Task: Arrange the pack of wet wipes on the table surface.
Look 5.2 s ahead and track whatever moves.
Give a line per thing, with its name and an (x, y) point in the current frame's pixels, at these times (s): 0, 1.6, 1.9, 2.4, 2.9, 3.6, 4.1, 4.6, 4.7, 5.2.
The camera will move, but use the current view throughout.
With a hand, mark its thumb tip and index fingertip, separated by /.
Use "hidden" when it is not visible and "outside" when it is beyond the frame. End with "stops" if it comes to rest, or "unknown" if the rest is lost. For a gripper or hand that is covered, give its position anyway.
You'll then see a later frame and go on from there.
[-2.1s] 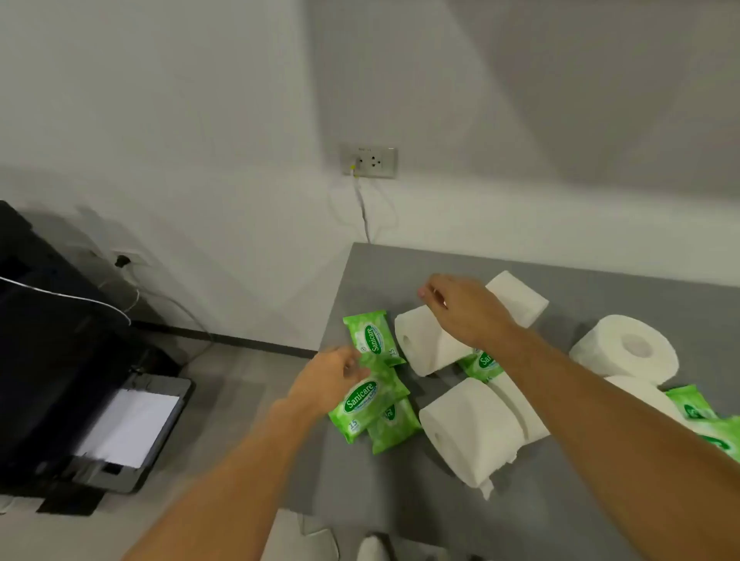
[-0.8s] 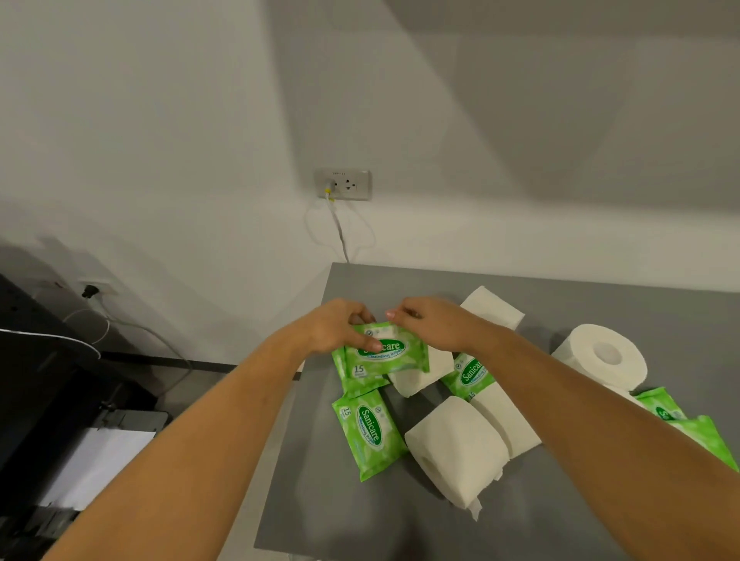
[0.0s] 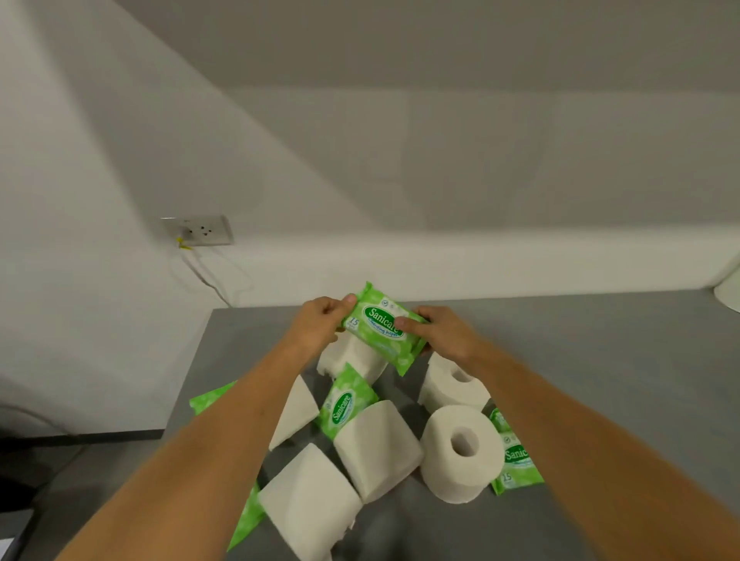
green wet wipes pack: (383, 326) (453, 323) stops
green wet wipes pack: (517, 460) (517, 460) (517, 460) (526, 462) (547, 423) (509, 319) (498, 322) stops
green wet wipes pack: (499, 421) (499, 421) (499, 421) (499, 421) (499, 421) (499, 421) (499, 421) (499, 421) (499, 421) (532, 436)
left hand: (354, 297)/(349, 314) (392, 308)/(396, 321) (412, 335)/(417, 347) (426, 353)/(429, 360) (422, 340)/(424, 349) (410, 310)/(416, 317) (409, 303)/(412, 313) (413, 310)/(417, 318) (417, 314)/(422, 321) (423, 345)/(428, 354)
right hand: (398, 318)/(401, 325) (498, 355)/(509, 368) (507, 409)/(523, 412) (516, 468)/(511, 427) (532, 419)/(538, 406) (514, 314)/(514, 317) (511, 317)/(510, 321) (513, 315)/(512, 323) (515, 321)/(517, 331) (519, 422)/(543, 426)

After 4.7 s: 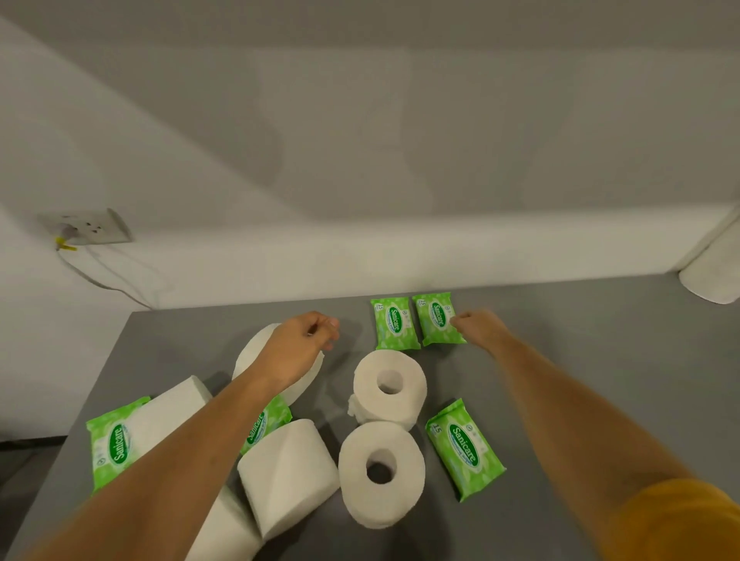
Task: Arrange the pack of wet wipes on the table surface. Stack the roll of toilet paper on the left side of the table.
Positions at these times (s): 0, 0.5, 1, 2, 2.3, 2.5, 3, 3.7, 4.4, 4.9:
green wet wipes pack: (465, 449) (464, 438) (464, 437) (406, 307) (374, 316) (361, 327) (355, 328) (340, 324) stops
white toilet paper roll: (277, 362) (277, 362) (277, 362) (277, 362) (277, 362) (277, 362) (277, 362) (261, 362) (255, 346) (220, 325)
left hand: (329, 323)/(337, 330) (328, 363)/(335, 372) (318, 378)/(328, 383) (290, 319)/(297, 329) (286, 309)/(294, 320) (281, 309)/(287, 320) (260, 319)/(267, 325) (202, 361)/(210, 374) (207, 349)/(212, 363) (211, 306)/(230, 324)
right hand: (455, 320)/(457, 331) (449, 435)/(476, 438) (450, 463)/(480, 447) (405, 307)/(413, 307) (374, 314)/(383, 317) (367, 323)/(373, 325) (364, 318)/(369, 322) (259, 349)/(293, 344) (242, 353)/(285, 324) (209, 335)/(261, 287)

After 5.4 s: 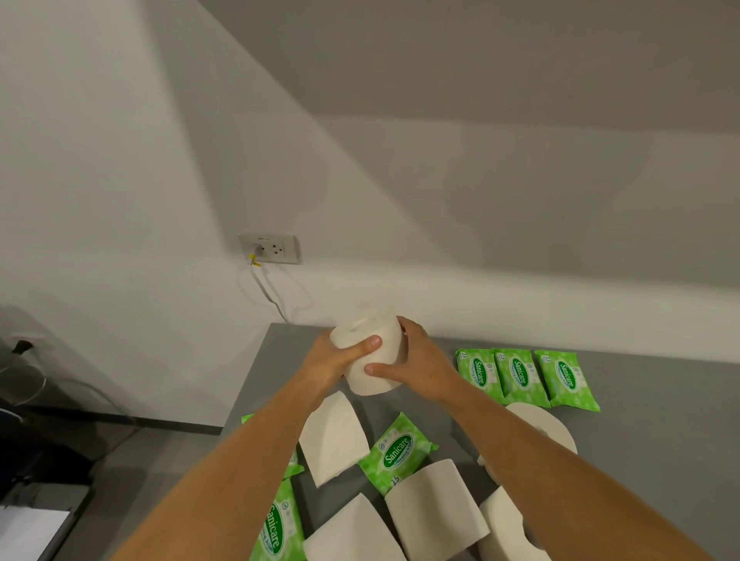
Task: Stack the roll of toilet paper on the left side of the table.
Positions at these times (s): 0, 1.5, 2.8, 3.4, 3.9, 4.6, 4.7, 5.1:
white toilet paper roll: (369, 352) (322, 365) stops
white toilet paper roll: (534, 437) (534, 437) (494, 407) (423, 388) (395, 356) (387, 362) stops
left hand: (381, 340)/(372, 332) (325, 369)/(312, 354) (475, 448)/(447, 388) (447, 420)/(400, 363) (420, 373)/(373, 342) (414, 381)/(368, 361) (412, 385)/(361, 367) (421, 400)/(390, 389)
right hand: (365, 368)/(388, 318) (455, 396)/(462, 402) (481, 415)/(524, 373) (422, 378)/(436, 360) (456, 371)/(465, 394) (455, 383)/(467, 404) (456, 385)/(468, 404) (446, 416)/(472, 429)

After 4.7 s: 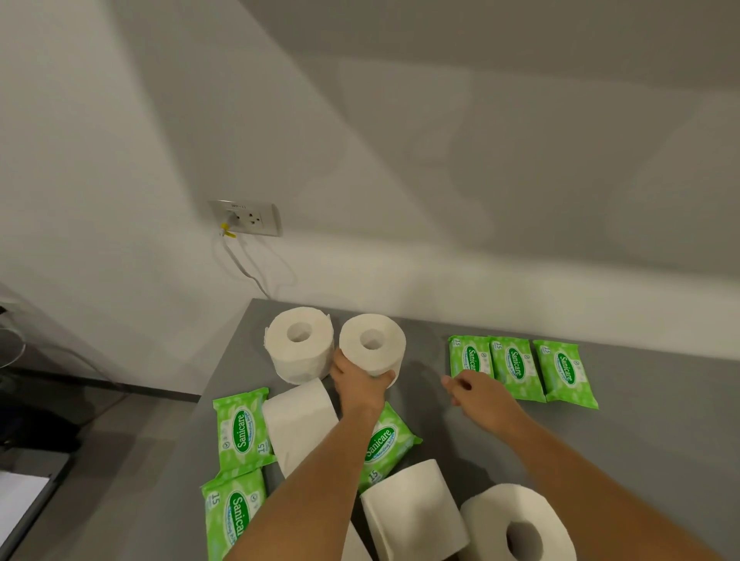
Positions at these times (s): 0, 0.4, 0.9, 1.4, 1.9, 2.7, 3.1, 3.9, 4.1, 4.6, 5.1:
white toilet paper roll: (371, 348) (373, 368) stops
white toilet paper roll: (414, 512) (414, 512) (412, 515) (420, 476) (416, 431) (324, 343) (290, 306) stops
white toilet paper roll: (301, 422) (301, 422) (301, 422) (301, 422) (301, 422) (301, 422) (301, 422) (301, 422) (301, 422) (310, 433) (333, 412)
left hand: (398, 374)/(344, 351) (404, 393)/(373, 378) (379, 425)/(376, 425) (383, 427)/(375, 432) (433, 470)/(401, 416) (344, 367)/(295, 325) (314, 330)/(258, 291) (303, 373)/(277, 350) (314, 404)/(293, 381) (324, 465)/(300, 386) (348, 437)/(328, 362)
right hand: (445, 377)/(457, 397) (431, 412)/(458, 427) (378, 499)/(415, 474) (389, 466)/(432, 435) (403, 418)/(440, 398) (419, 384)/(439, 410) (421, 395)/(439, 412) (405, 408)/(425, 425) (401, 421)/(421, 440) (408, 433)/(427, 448) (425, 430)/(442, 445)

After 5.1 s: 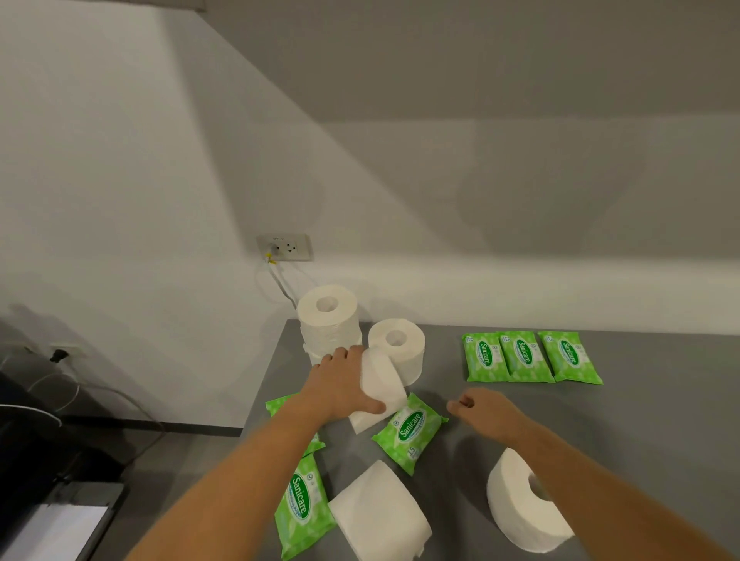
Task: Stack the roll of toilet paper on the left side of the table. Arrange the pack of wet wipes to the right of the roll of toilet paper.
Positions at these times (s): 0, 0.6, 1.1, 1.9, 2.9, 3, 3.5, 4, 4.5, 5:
green wet wipes pack: (410, 430) (410, 430) (410, 430) (410, 430) (443, 400) (452, 383) (473, 359) (481, 350) (488, 352) (488, 351)
white toilet paper roll: (372, 390) (409, 312) (391, 317) stops
left hand: (386, 408)/(363, 353) (430, 335)/(387, 303) (415, 339)/(369, 310) (409, 426)/(393, 422) (441, 395)/(429, 400) (448, 384)/(440, 393) (468, 360)/(469, 379) (426, 364)/(431, 380) (414, 370)/(419, 384) (353, 390)/(356, 404)
right hand: (449, 404)/(466, 417) (460, 387)/(478, 399) (466, 388)/(482, 401) (453, 412)/(473, 427) (466, 391)/(476, 409) (469, 379)/(478, 398) (491, 352)/(492, 369) (497, 341)/(499, 352) (505, 345)/(516, 350) (448, 376)/(452, 395)

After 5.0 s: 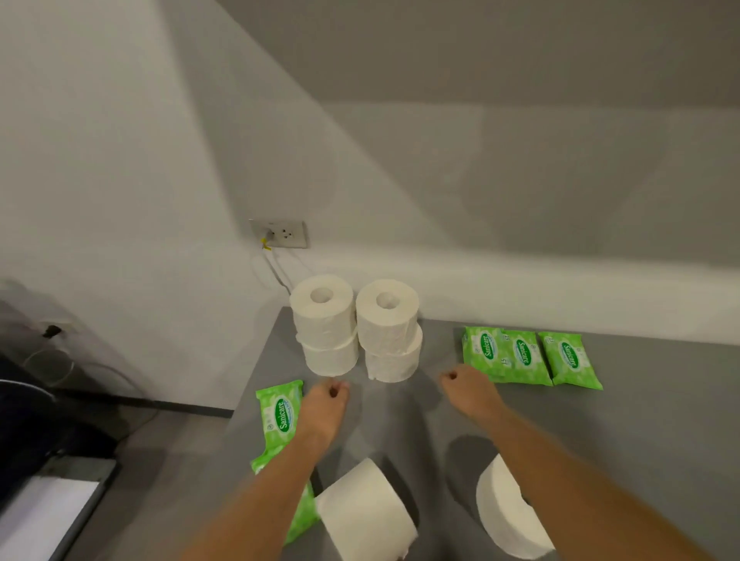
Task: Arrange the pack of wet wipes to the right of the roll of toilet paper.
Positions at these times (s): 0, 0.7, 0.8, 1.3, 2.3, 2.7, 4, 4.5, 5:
green wet wipes pack: (282, 414) (283, 413) (285, 412) (317, 413) (461, 397) (526, 356) (534, 360) stops
left hand: (343, 385)/(346, 399) (290, 424)/(266, 428) (292, 422)/(272, 432) (316, 416)/(307, 408) (440, 364)/(432, 384) (426, 364)/(424, 382) (359, 395)/(361, 405) (292, 459)/(277, 445) (287, 493)/(266, 457)
right hand: (442, 375)/(445, 395) (408, 404)/(415, 422) (409, 407)/(415, 426) (386, 394)/(393, 406) (482, 379)/(480, 386) (550, 354)/(545, 360) (454, 362)/(455, 385) (387, 384)/(395, 404) (388, 392)/(393, 410)

